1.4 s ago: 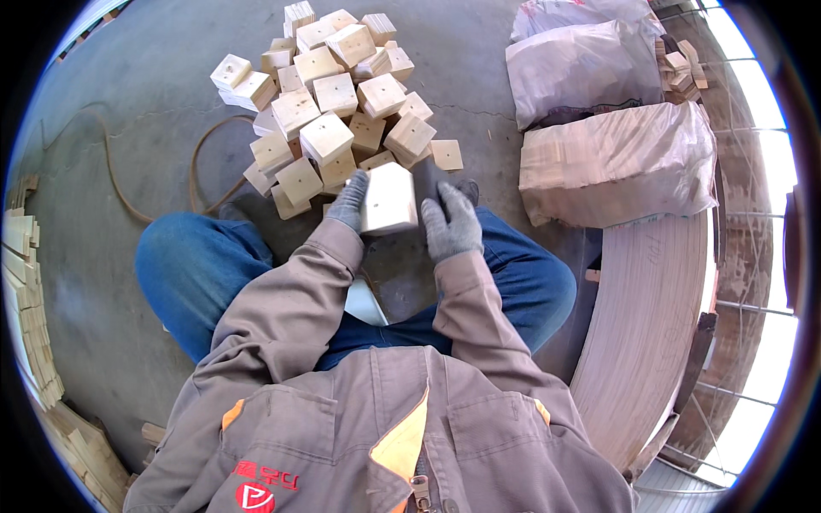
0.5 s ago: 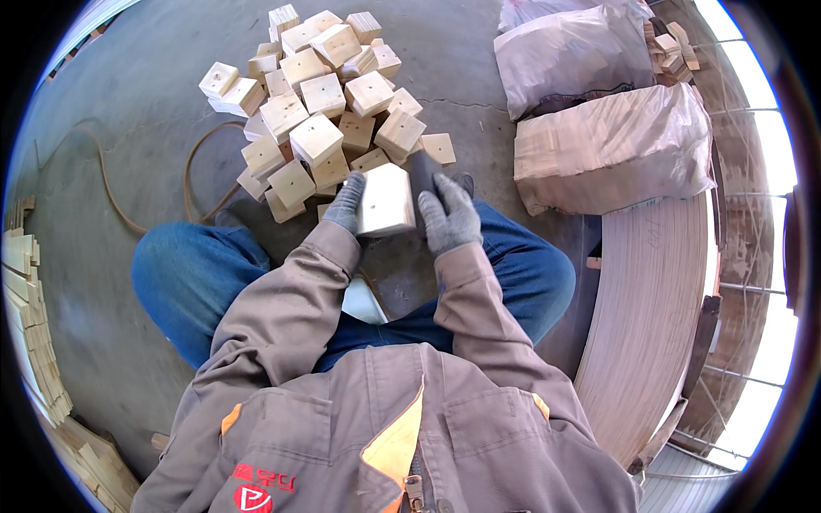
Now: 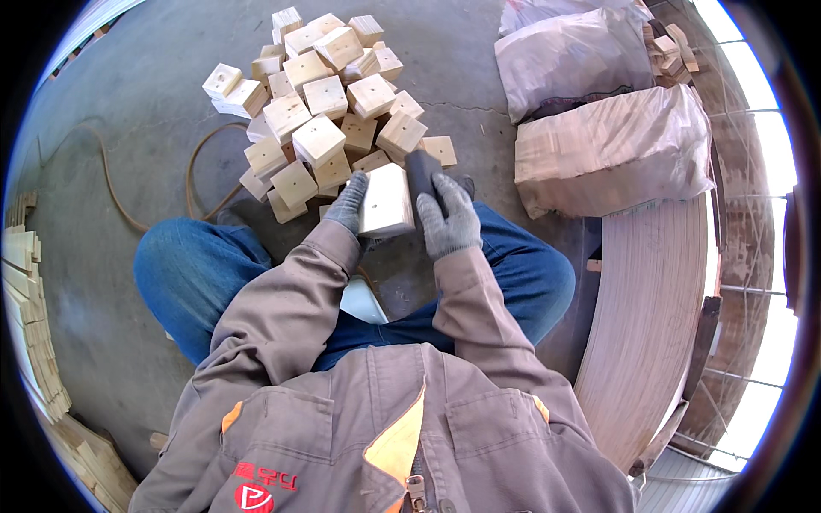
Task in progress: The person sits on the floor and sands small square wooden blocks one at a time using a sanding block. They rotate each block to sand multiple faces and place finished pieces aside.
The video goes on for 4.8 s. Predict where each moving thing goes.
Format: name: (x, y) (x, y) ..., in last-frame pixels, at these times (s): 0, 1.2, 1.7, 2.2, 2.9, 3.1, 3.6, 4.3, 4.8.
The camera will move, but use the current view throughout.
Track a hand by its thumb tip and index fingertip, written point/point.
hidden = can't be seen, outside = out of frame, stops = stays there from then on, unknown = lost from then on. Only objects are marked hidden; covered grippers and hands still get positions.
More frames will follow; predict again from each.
square plywood block with hole: (386, 201) (397, 213) (373, 192) (391, 207) (392, 210) (396, 215) (365, 193) (379, 199) (393, 209)
dark gray sanding block: (425, 186) (436, 177) (411, 198) (432, 185) (430, 187) (435, 189) (403, 199) (416, 196) (429, 172)
left hand: (360, 173)/(377, 179) (379, 181)/(383, 183) (348, 165)/(364, 172) (369, 178)/(374, 182) (375, 180)/(379, 183) (381, 182)/(383, 187) (340, 167)/(350, 173) (359, 175)/(364, 180) (372, 178)/(383, 185)
right hand: (424, 199)/(438, 178) (438, 182)/(448, 169) (414, 217)/(428, 193) (430, 195)/(444, 178) (432, 199)/(446, 182) (436, 201)/(449, 185) (406, 218)/(420, 195) (417, 209)/(431, 189) (430, 185)/(443, 167)

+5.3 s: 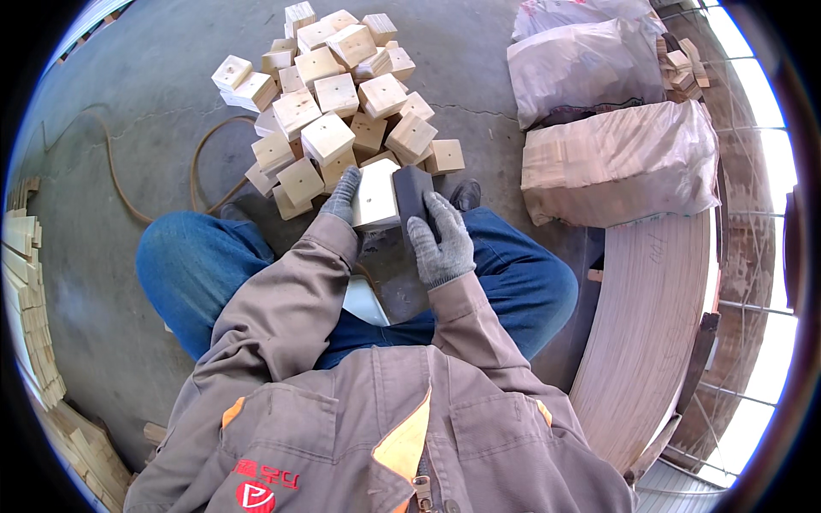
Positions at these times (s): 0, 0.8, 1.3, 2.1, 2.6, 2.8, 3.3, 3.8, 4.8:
square plywood block with hole: (377, 195) (401, 211) (377, 190) (377, 195) (406, 218) (410, 215) (379, 196) (415, 231) (406, 206)
dark gray sanding block: (414, 200) (445, 190) (414, 200) (416, 202) (452, 198) (454, 206) (416, 200) (462, 205) (440, 219)
left hand: (354, 168)/(379, 174) (371, 174)/(390, 184) (347, 165)/(379, 170) (353, 167)/(382, 172) (379, 176)/(397, 188) (380, 175)/(400, 184) (352, 168)/(380, 174) (390, 185)/(410, 193) (405, 216)/(393, 168)
right hand: (414, 221)/(432, 196) (442, 202)/(455, 183) (414, 227)/(429, 195) (423, 223)/(438, 197) (452, 207)/(463, 192) (456, 212)/(466, 198) (422, 222)/(435, 196) (465, 208)/(477, 198) (459, 205)/(446, 204)

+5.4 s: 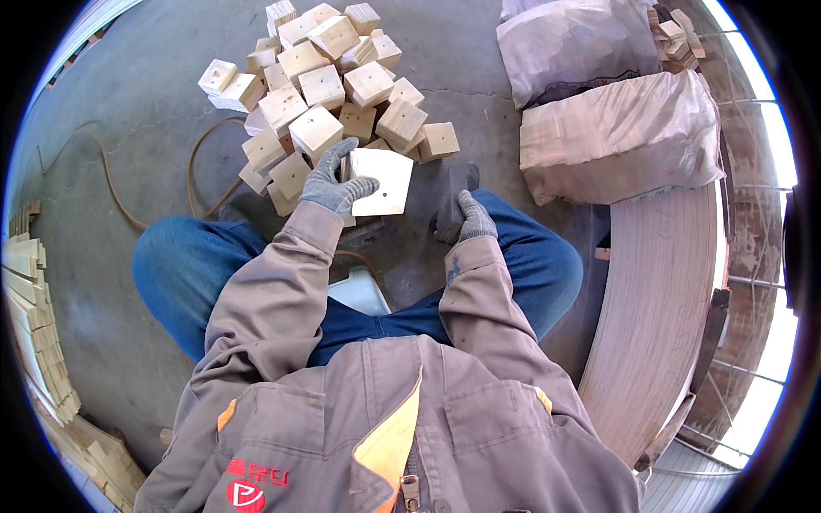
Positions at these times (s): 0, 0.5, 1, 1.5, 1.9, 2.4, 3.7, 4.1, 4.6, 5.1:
square plywood block with hole: (378, 182) (394, 202) (399, 183) (399, 180) (382, 169) (367, 164) (374, 170) (374, 171) (386, 183) (375, 183)
dark gray sanding block: (450, 203) (422, 212) (429, 202) (425, 209) (417, 194) (440, 178) (427, 152) (438, 171) (422, 144) (405, 185)
left hand: (379, 187)/(359, 146) (392, 206)/(363, 163) (394, 205)/(372, 158) (386, 198)/(374, 157) (373, 180)/(359, 147) (345, 162)/(356, 141) (338, 149)/(363, 147) (338, 147)/(366, 145) (356, 157)/(379, 159) (347, 154)/(378, 160)
right hand: (457, 192)/(451, 193) (431, 193)/(420, 190) (432, 190)/(420, 187) (427, 186)/(417, 182) (424, 184)/(416, 181) (447, 178)/(446, 167) (417, 183)/(443, 150) (430, 188)/(455, 163) (415, 158)/(436, 139) (403, 211)/(424, 175)

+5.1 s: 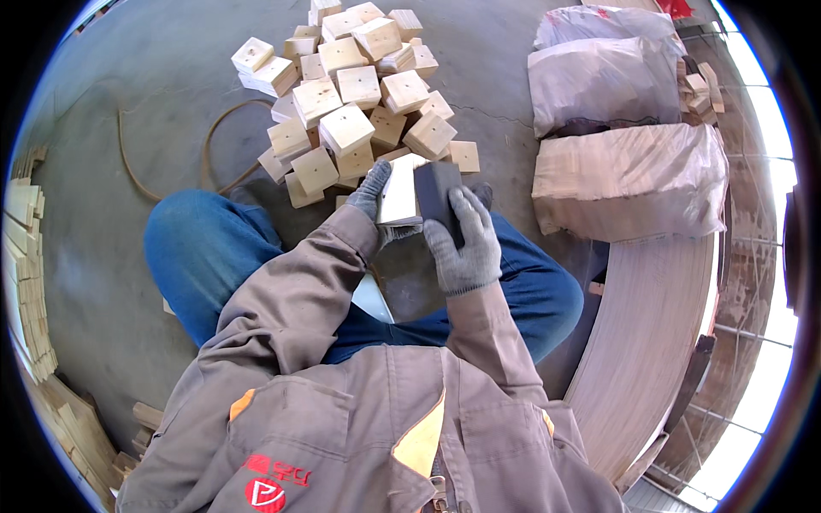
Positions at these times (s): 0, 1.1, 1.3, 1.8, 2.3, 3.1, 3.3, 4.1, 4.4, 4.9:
square plywood block with hole: (403, 191) (405, 200) (398, 205) (377, 165) (359, 143) (362, 152) hidden hidden hidden hidden
dark gray sanding block: (439, 199) (452, 167) (447, 175) (412, 143) (383, 118) (362, 138) (369, 99) (368, 102) (371, 99) (370, 110)
left hand: (382, 158)/(409, 168) (379, 165)/(406, 177) (374, 167)/(403, 178) (351, 159)/(376, 149) (338, 137)/(362, 133) (338, 143)/(365, 130) unknown
right hand: (433, 224)/(458, 192) (440, 189)/(465, 164) (433, 195)/(459, 170) unknown

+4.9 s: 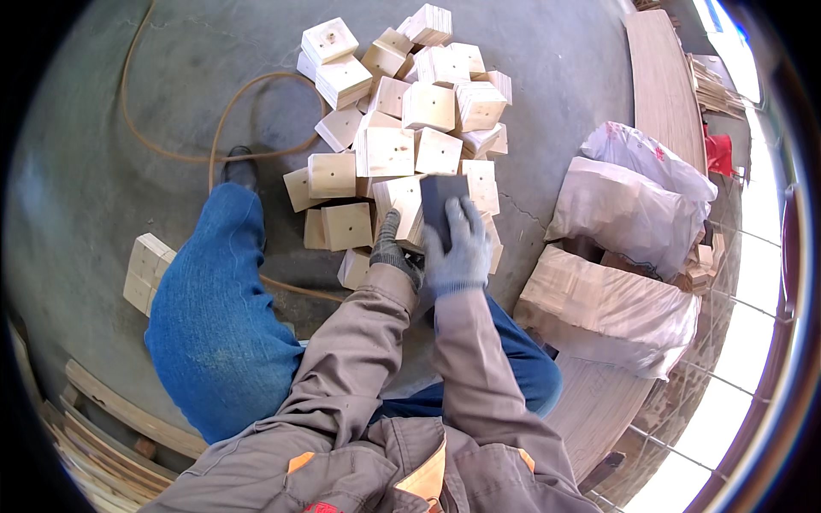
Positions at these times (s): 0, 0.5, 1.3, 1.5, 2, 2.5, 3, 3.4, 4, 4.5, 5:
square plywood block with hole: hidden hidden hidden hidden (415, 218) (418, 217) (420, 220) (418, 222) (396, 228) (416, 231) (415, 226)
dark gray sanding block: (445, 208) (440, 239) (445, 212) (433, 252) (458, 181) (432, 262) (481, 179) (517, 253) (508, 261) (495, 253) (469, 238)
right hand: (429, 231)/(453, 201) (421, 267)/(449, 235) (427, 239)/(453, 208) (415, 284)/(441, 252) (444, 205)/(468, 179) (416, 291)/(440, 261) (472, 195)/(494, 179) (508, 266)/(528, 249) (500, 281)/(522, 264) (490, 274)/(504, 254) (469, 262)/(477, 244)

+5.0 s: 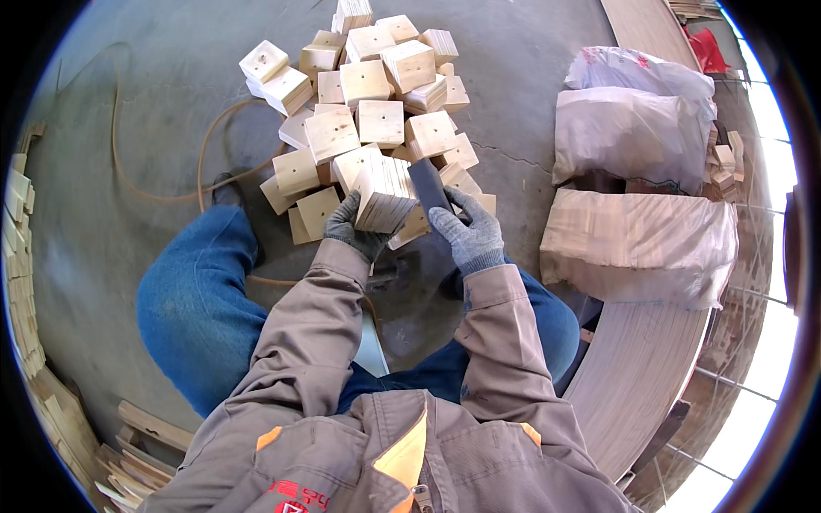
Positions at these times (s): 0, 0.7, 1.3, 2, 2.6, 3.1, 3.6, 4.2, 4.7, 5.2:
dark gray sanding block: (431, 190) (432, 180) (421, 184) (414, 209) (415, 143) (405, 200) (411, 159) (409, 155) (393, 189) (410, 132)
left hand: (349, 190)/(374, 182) (349, 183)/(367, 179) (333, 193)/(366, 200) (346, 190)/(375, 182) (356, 191)/(382, 182) (358, 194)/(383, 188) (362, 190)/(386, 185) (363, 187)/(387, 184) stops
right hand: (434, 213)/(445, 194) (432, 197)/(444, 181) (420, 206)/(433, 188) (407, 242)/(427, 206) (409, 163)/(430, 142) (398, 226)/(418, 195) (404, 183)/(426, 157) (403, 176)/(422, 150) (388, 218)/(407, 183) (406, 149)/(425, 130)

